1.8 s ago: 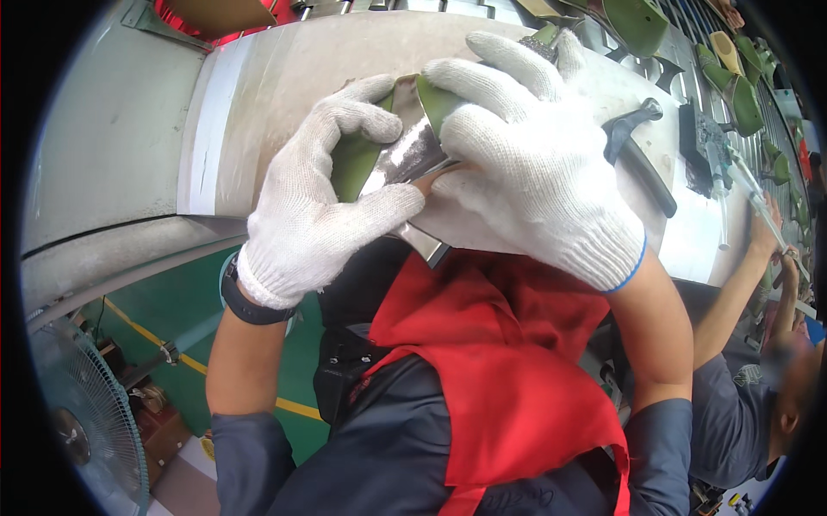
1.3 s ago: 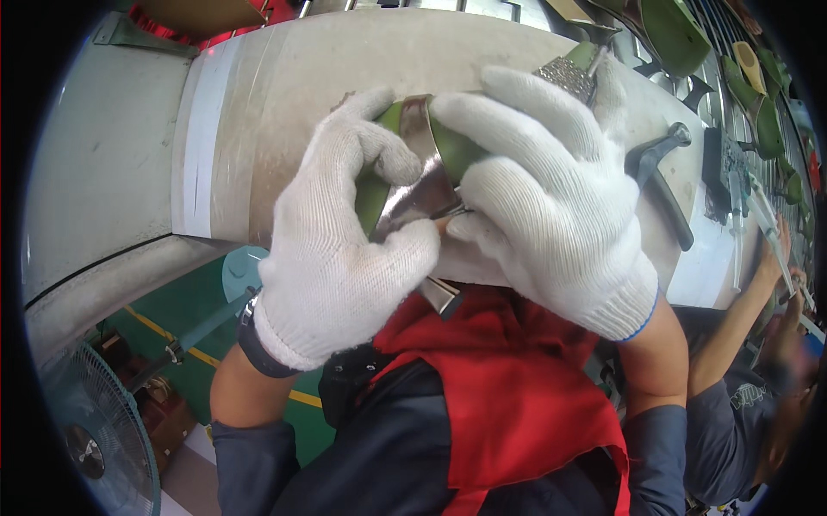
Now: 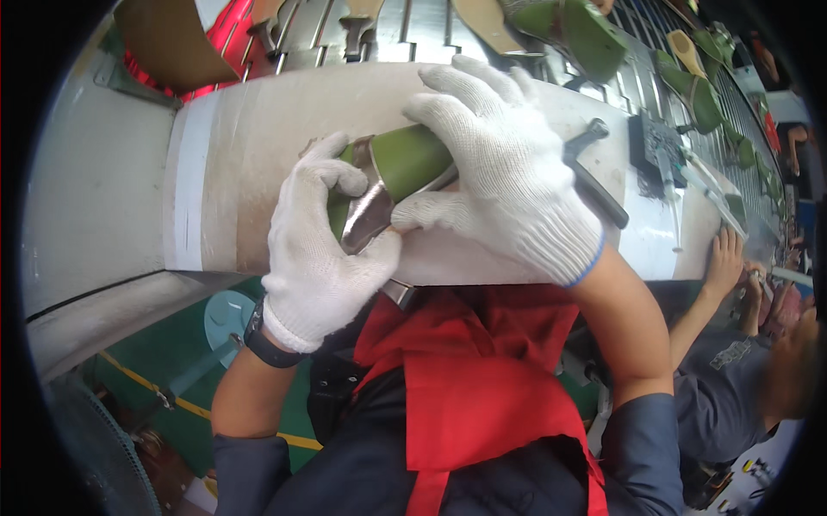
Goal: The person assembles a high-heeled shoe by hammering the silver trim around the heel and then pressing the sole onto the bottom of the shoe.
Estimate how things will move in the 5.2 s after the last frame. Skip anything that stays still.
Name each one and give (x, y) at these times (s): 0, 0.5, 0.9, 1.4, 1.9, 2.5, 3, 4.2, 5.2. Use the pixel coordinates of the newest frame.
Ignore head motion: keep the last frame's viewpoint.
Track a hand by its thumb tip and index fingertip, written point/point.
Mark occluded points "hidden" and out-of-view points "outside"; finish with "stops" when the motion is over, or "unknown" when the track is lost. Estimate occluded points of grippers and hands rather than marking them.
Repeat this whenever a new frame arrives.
silver-trimmed high-heeled shoe on green last: (394, 178) (439, 168) (442, 173) (452, 163) (444, 162) (398, 180) (391, 180) (424, 169) (416, 227)
black cobbler's hammer: (581, 168) (556, 180) (572, 199) (578, 90) (527, 207) (450, 292) (440, 292) (544, 165) (623, 479)
left hand: (376, 222)/(351, 176) (430, 200)/(440, 88) (430, 213)/(460, 95) (430, 217)/(464, 98) (427, 203)/(449, 94) (387, 194)/(396, 122) (388, 190)/(394, 123) (445, 178)/(423, 116) (484, 255)/(486, 76)
right hand: (419, 193)/(425, 105) (571, 181)/(564, 140) (516, 184)/(503, 148) (523, 86)/(515, 68) (481, 207)/(480, 160) (422, 258)/(409, 220) (401, 276)/(394, 232) (483, 146)/(475, 128) outside/(652, 425)

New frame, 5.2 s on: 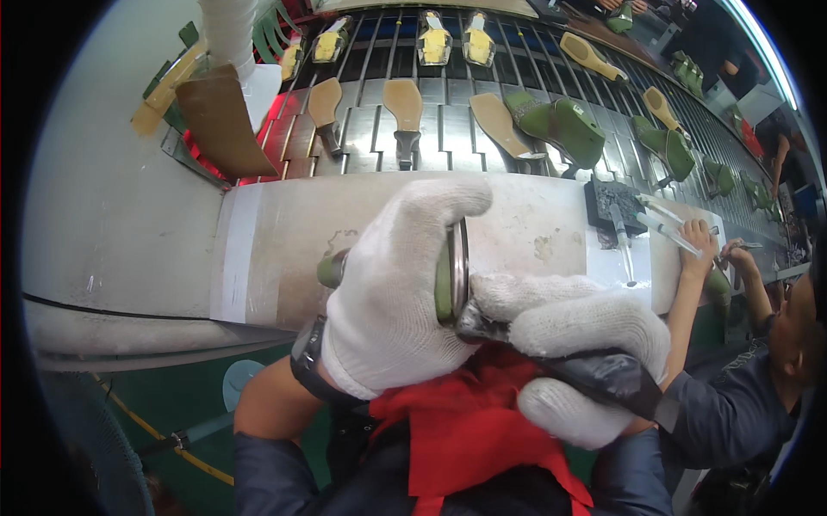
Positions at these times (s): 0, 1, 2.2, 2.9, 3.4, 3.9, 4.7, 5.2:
silver-trimmed high-heeled shoe on green last: (447, 271) (369, 271) (359, 270) (362, 267) (364, 271) (362, 258) (364, 273) (367, 282)
black cobbler's hammer: (575, 368) (488, 323) (468, 333) (453, 259) (423, 214) (415, 196) (401, 201) (419, 224)
left hand: (487, 291)/(478, 190) (420, 322)/(378, 280) (399, 320)/(386, 302) (409, 332)/(397, 306) (420, 339)/(398, 311) (391, 320)/(390, 274) (379, 323)/(341, 221) (371, 313)/(360, 219)
right hand: (576, 419)/(569, 320) (450, 329)/(427, 324) (430, 350)/(423, 309) (404, 288)/(414, 271) (390, 234)/(386, 230) (385, 186)/(382, 186) (372, 169)/(375, 193) (385, 189)/(391, 213)

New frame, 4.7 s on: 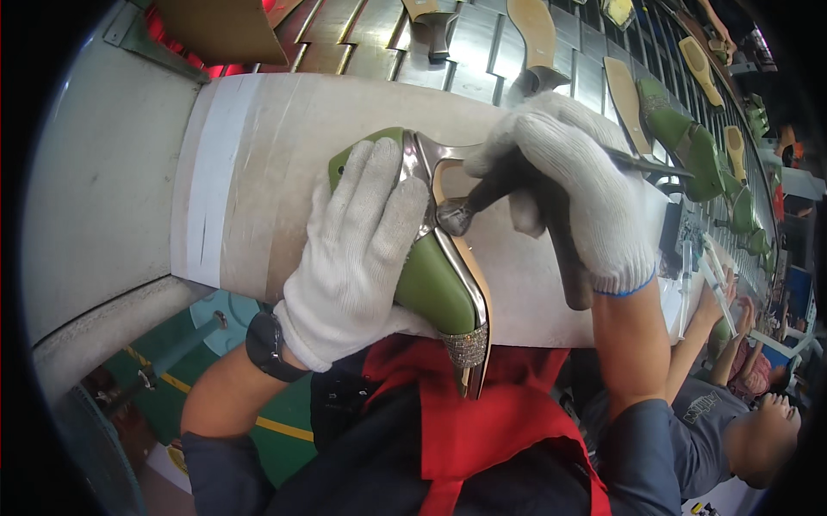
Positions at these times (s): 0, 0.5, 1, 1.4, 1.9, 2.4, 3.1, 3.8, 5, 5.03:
silver-trimmed high-heeled shoe on green last: (426, 252) (429, 265) (420, 241) (303, 195) outside (499, 19) stops
black cobbler's hammer: (536, 178) (557, 235) (575, 318) (583, 206) stops
silver-trimmed high-heeled shoe on green last: (618, 12) (618, 12) (618, 12) (618, 12) (618, 12) (618, 12) (618, 12) outside (262, 206) (263, 211)
tan sole with silver heel: (627, 106) (627, 106) (627, 106) (627, 106) (627, 106) (624, 79) outside hidden (443, 153) (439, 152)
left hand: (421, 308)/(422, 174) (413, 293)/(460, 183) (453, 302)/(491, 249) (267, 189)/(347, 128) (451, 215)/(443, 159) (533, 170)/(540, 125) (514, 192)/(537, 136) (533, 151)/(546, 72) (221, 237)/(258, 166) (220, 243)/(257, 169)
right hand: (522, 114)/(499, 148) (545, 168)/(521, 195) (572, 284)/(535, 280) (520, 302)/(577, 226) (508, 6)/(538, 3) (612, 99)/(619, 93) outside (683, 20)/(696, 28) (525, 177)/(503, 171) (490, 192)/(476, 199)

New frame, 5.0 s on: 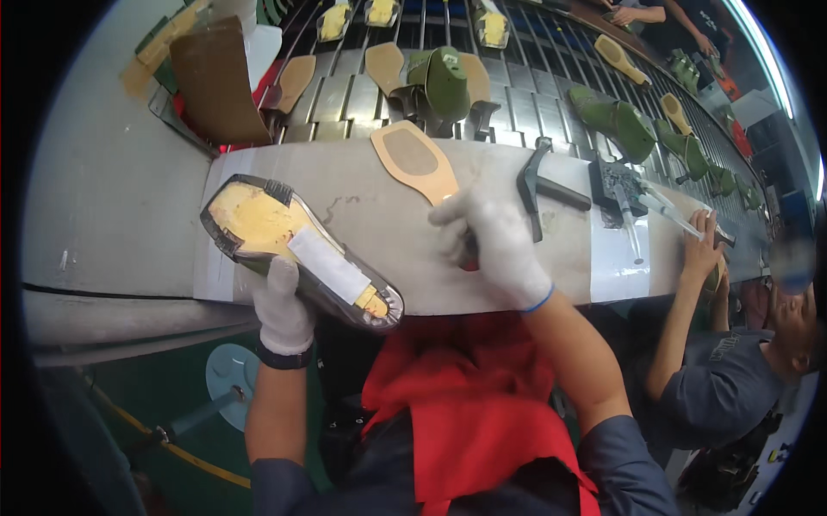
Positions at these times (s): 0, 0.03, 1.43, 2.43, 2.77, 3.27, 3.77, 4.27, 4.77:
silver-trimmed high-heeled shoe on green last: (297, 248) (298, 251) (346, 209) (352, 267) (362, 261) (364, 264) (358, 267) (349, 272) (359, 276)
tan sole with silver heel: (424, 170) (421, 172) (491, 285) (407, 345) (378, 345) (381, 335) (393, 351) (386, 352) (378, 362)
left hand: (275, 256)/(293, 215) (275, 259)/(293, 217) (317, 222)/(331, 159) (279, 367)/(359, 185) (370, 407)/(363, 207) (369, 342)/(362, 212) (263, 376)/(379, 183) (212, 363)/(387, 216) (210, 300)/(361, 234)
right hand: (479, 174)/(467, 181) (460, 192)/(455, 206) (462, 355)/(452, 352) (416, 362)/(378, 347) (407, 364)/(372, 362) (412, 371)/(377, 364) (429, 361)/(387, 339) (415, 366)/(378, 344) (411, 379)/(374, 360)

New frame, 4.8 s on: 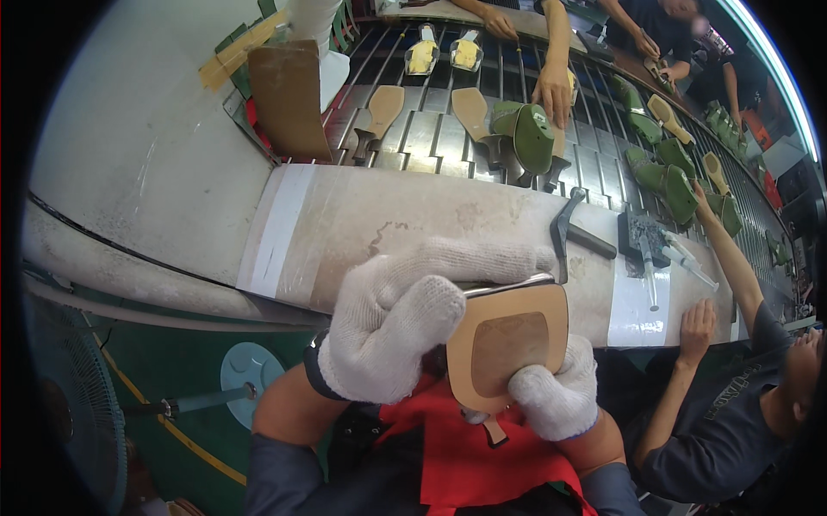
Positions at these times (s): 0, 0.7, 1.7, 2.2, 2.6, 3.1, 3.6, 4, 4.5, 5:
silver-trimmed high-heeled shoe on green last: (491, 289) (460, 284) (415, 316) (381, 310) (377, 306) (461, 287) (430, 303) (410, 286) (395, 285) (395, 279)
tan sole with silver heel: (507, 351) (521, 290) (414, 364) (364, 369) (330, 333) (437, 313) (414, 312) (415, 327) (399, 320) (398, 316)
left hand: (441, 284)/(504, 258) (479, 207)/(503, 157) (351, 314)/(354, 293) (323, 293)/(293, 288) (351, 319)/(311, 281) (399, 206)/(436, 197) (394, 210)/(410, 221) (372, 210)/(425, 225) (335, 224)/(419, 228) (374, 212)/(421, 233)
right hand: (508, 374)/(472, 361) (537, 289)/(499, 280) (435, 384)/(430, 375) (379, 396)/(377, 367) (383, 364)/(397, 369) (445, 317)/(455, 191) (468, 331)/(478, 298) (448, 332)/(427, 301) (424, 316)/(404, 279) (416, 301)/(398, 270)

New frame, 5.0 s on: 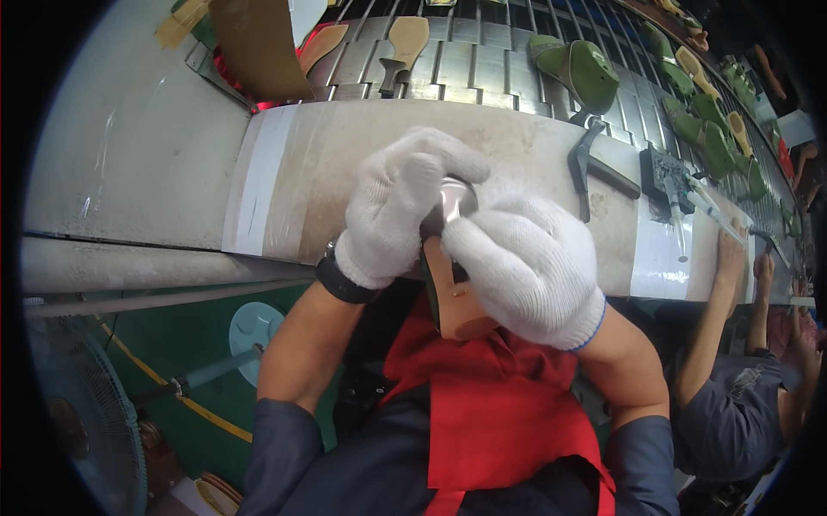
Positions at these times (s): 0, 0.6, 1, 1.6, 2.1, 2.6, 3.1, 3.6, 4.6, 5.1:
silver-trimmed high-heeled shoe on green last: (446, 239) (460, 232) (475, 227) (487, 230) (487, 228) (479, 231) (431, 208) (426, 210) (451, 199) (451, 197)
tan sole with silver heel: (452, 286) (481, 257) (496, 242) (513, 240) (513, 242) (506, 247) (447, 238) (443, 246) (471, 233) (464, 233)
left hand: (418, 151)/(472, 176) (449, 104)/(472, 118) (479, 104)/(499, 109) (501, 112)/(510, 123) (500, 116)/(504, 120) (500, 161)/(489, 128) (424, 292)/(390, 233) (421, 248)/(404, 180) (422, 231)/(417, 158) (421, 232)/(421, 159)
right hand: (471, 263)/(452, 227) (465, 157)/(492, 153) (478, 156)/(519, 160) (481, 187)/(492, 158) (491, 205)/(495, 172) (480, 194)/(484, 170) (485, 226)/(473, 178) (476, 237)/(477, 221) (491, 221)/(498, 138) (472, 219)/(495, 139)

